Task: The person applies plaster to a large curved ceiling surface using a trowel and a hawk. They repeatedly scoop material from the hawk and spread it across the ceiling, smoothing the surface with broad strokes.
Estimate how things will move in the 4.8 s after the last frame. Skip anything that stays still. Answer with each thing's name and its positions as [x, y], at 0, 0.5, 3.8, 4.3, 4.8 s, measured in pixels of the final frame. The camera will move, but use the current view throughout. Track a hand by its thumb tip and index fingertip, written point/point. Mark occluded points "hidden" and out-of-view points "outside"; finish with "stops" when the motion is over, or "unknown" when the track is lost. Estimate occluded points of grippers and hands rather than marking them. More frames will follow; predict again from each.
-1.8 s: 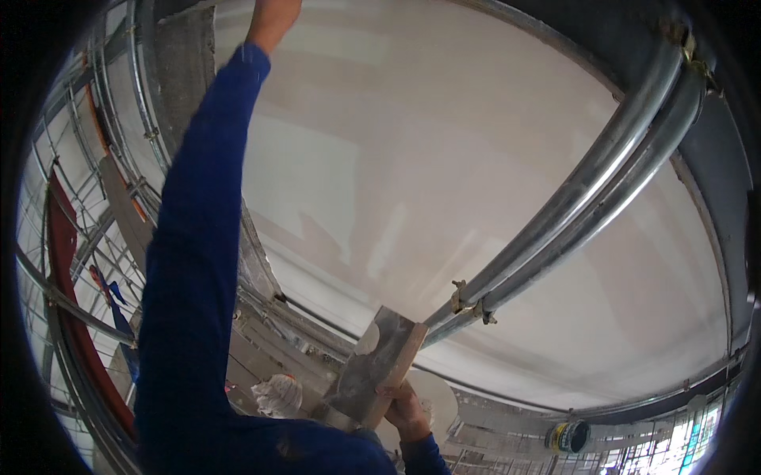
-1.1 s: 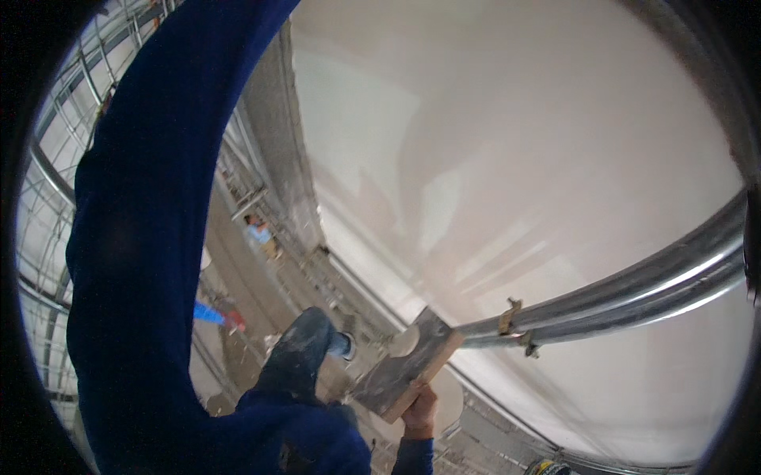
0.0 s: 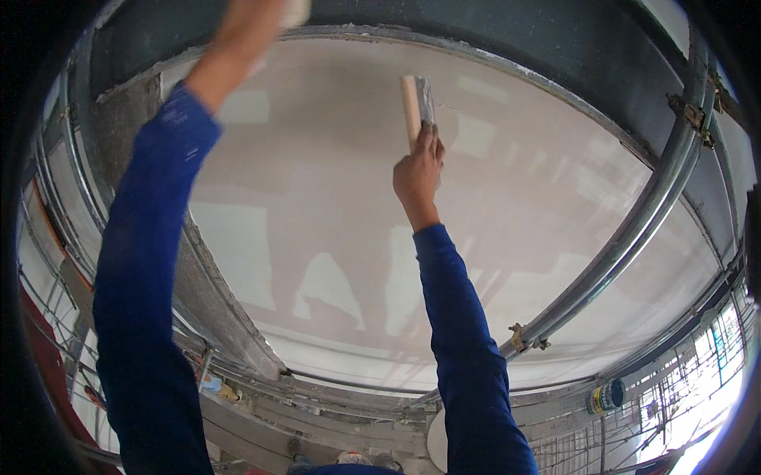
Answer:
wide plastering blade with wooden grip: [420, 116] [400, 86] [473, 83] [474, 93] [540, 119]
small metal putty knife: [294, 12] [161, 373] hidden hidden [99, 192]
left hand: outside [176, 392]/[169, 387] unknown
right hand: [412, 154]/[428, 124] [373, 76]/[401, 55] [443, 103]/[479, 87] [453, 113]/[481, 90] [529, 113]/[550, 109]

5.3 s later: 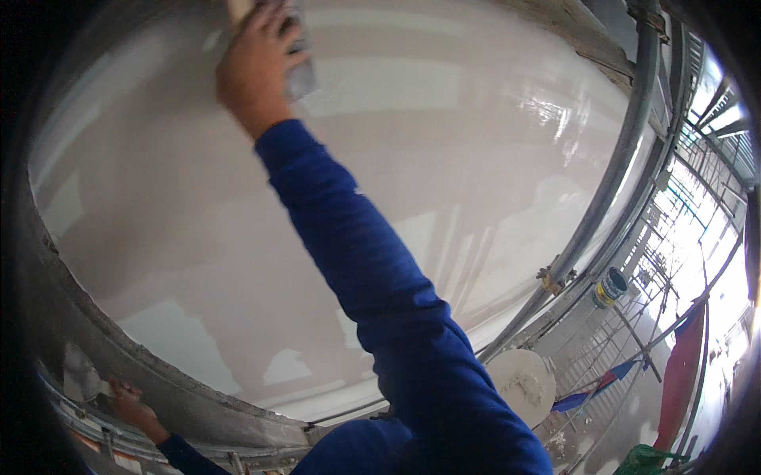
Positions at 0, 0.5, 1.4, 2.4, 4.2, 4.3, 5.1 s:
wide plastering blade with wooden grip: [276, 36] [502, 42] [461, 35] [130, 123] [551, 71] [550, 69] [510, 42]
small metal putty knife: [83, 378] [110, 352] [108, 347] [138, 375] [263, 282] stops
left hand: [107, 378]/[114, 379] [138, 362]/[138, 360] [133, 349]/[135, 349] [163, 395]/[166, 389] [246, 321]/[264, 318] [246, 321]/[263, 318] [242, 314]/[257, 316]
right hand: [237, 50]/[276, 6] [489, 68]/[505, 42] [447, 38]/[467, 20] [114, 149]/[121, 100] [540, 86]/[550, 81] [541, 83]/[550, 78] [494, 54]/[507, 43]

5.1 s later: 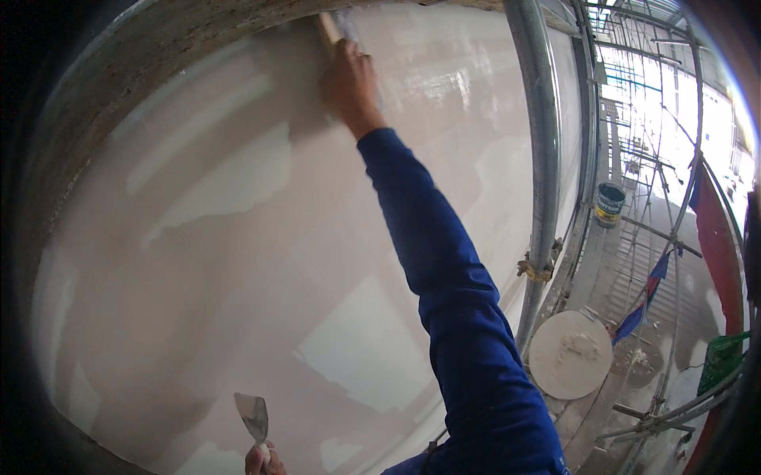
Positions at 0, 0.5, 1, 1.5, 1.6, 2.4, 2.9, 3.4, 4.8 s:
wide plastering blade with wooden grip: [342, 47] [412, 30] [388, 45] [280, 93] [232, 124] [118, 366] [303, 452] [209, 291] [281, 75]
small metal putty knife: [252, 417] [254, 417] [239, 421] [253, 447] [256, 463] outside [254, 419] [243, 413] [283, 433]
left hand: [254, 450]/[268, 445] [257, 449]/[270, 445] [244, 453]/[258, 452] outside outside outside [264, 446]/[247, 434] [266, 436]/[251, 427] [302, 458]/[290, 450]
right hand: [333, 72]/[341, 50] [406, 38]/[412, 29] [383, 42]/[391, 30] [258, 107]/[268, 75] [213, 140]/[223, 100] [135, 389]/[108, 359] [318, 448]/[306, 434] [253, 343]/[229, 301] [257, 108]/[268, 82]

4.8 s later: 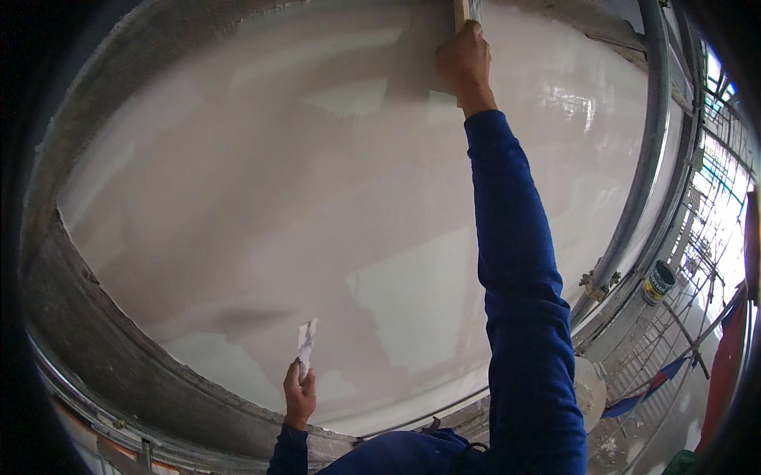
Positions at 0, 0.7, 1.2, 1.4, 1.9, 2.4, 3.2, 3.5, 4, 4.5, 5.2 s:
wide plastering blade with wooden grip: [468, 30] [262, 79] [171, 134] [310, 61] [504, 45] [347, 49] [215, 305] [366, 345] [430, 366] [555, 184] [490, 98]
small metal putty knife: [307, 341] [275, 379] [274, 395] [289, 384] [352, 367] [331, 390] [283, 416] [323, 379] [364, 375] [332, 342] [304, 349]
left hand: [312, 373]/[303, 361] [287, 405]/[277, 396] [290, 420]/[280, 411] [302, 411]/[293, 401] [348, 396]/[342, 385] [329, 417]/[324, 406] [293, 439]/[298, 444] [313, 410]/[314, 421] [348, 407]/[352, 411] [312, 375]/[334, 375] [291, 385]/[309, 375]
right hand: [440, 44]/[454, 30] [223, 86]/[242, 46] [149, 147]/[148, 110] [273, 78]/[283, 37] [496, 43]/[505, 28] [312, 64]/[337, 24] [255, 330]/[228, 297] [368, 377]/[360, 363] [458, 365]/[423, 357] [554, 221]/[555, 204] [478, 122]/[490, 106]

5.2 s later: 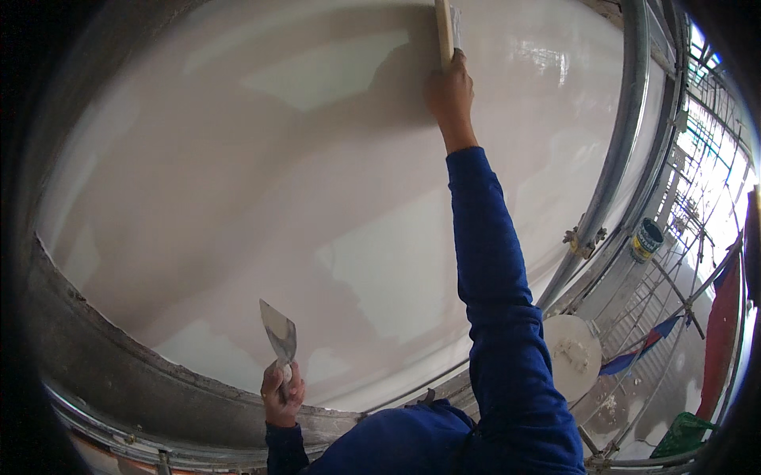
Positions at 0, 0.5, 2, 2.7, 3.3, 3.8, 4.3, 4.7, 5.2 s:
wide plastering blade with wooden grip: [451, 50] [287, 97] [370, 26] [320, 47] [170, 278] [297, 376] [272, 376] [161, 291] [86, 247]
small metal putty knife: [279, 332] [267, 356] [272, 329] [262, 370] [253, 392] [237, 358] [246, 360] [124, 430] [81, 376]
left hand: [271, 372]/[288, 359] [263, 391]/[280, 383] [267, 363]/[284, 357] [265, 398]/[276, 389] [263, 425]/[272, 416] [253, 390]/[238, 380] [254, 393]/[238, 380] [145, 424]/[142, 435] [111, 388]/[101, 403]
right hand: [439, 76]/[452, 59] [265, 127]/[291, 80] [374, 58]/[394, 24] [303, 69]/[324, 37] [212, 310]/[190, 272] [306, 363]/[304, 363] [277, 357]/[276, 357] [190, 280]/[159, 285] [93, 249]/[90, 259]

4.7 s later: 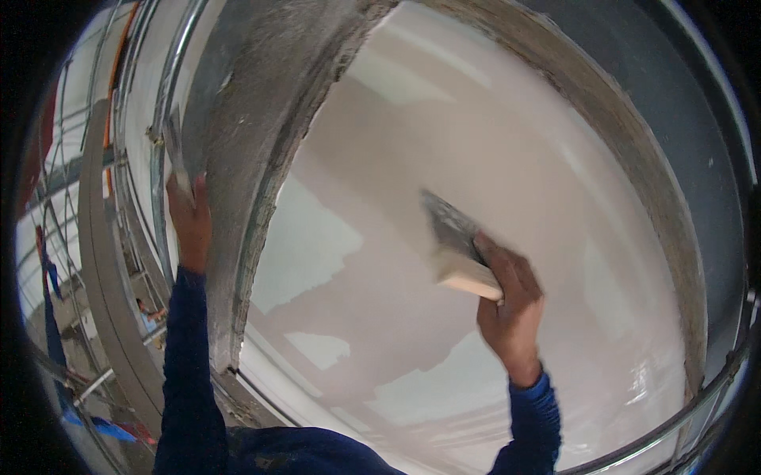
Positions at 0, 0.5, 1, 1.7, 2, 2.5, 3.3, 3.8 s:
wide plastering blade with wooden grip: [461, 247] [409, 90] [354, 95] [366, 114] [377, 143] [347, 115] [362, 107] [355, 99]
small metal putty knife: [177, 145] [230, 71] [232, 65] [236, 70] [243, 70] [243, 65] [250, 63] [236, 68]
left hand: [201, 182]/[176, 171] [225, 121]/[198, 103] [229, 118]/[204, 98] [224, 118]/[202, 98] [222, 116]/[200, 97] [219, 113]/[201, 99] [222, 112]/[200, 92] [212, 113]/[196, 96]
right hand: [490, 283]/[477, 252] [410, 101]/[393, 93] [358, 106]/[342, 101] [373, 126]/[356, 118] [379, 155]/[359, 145] [349, 126]/[333, 117] [367, 117]/[344, 110] [366, 106]/[340, 103]

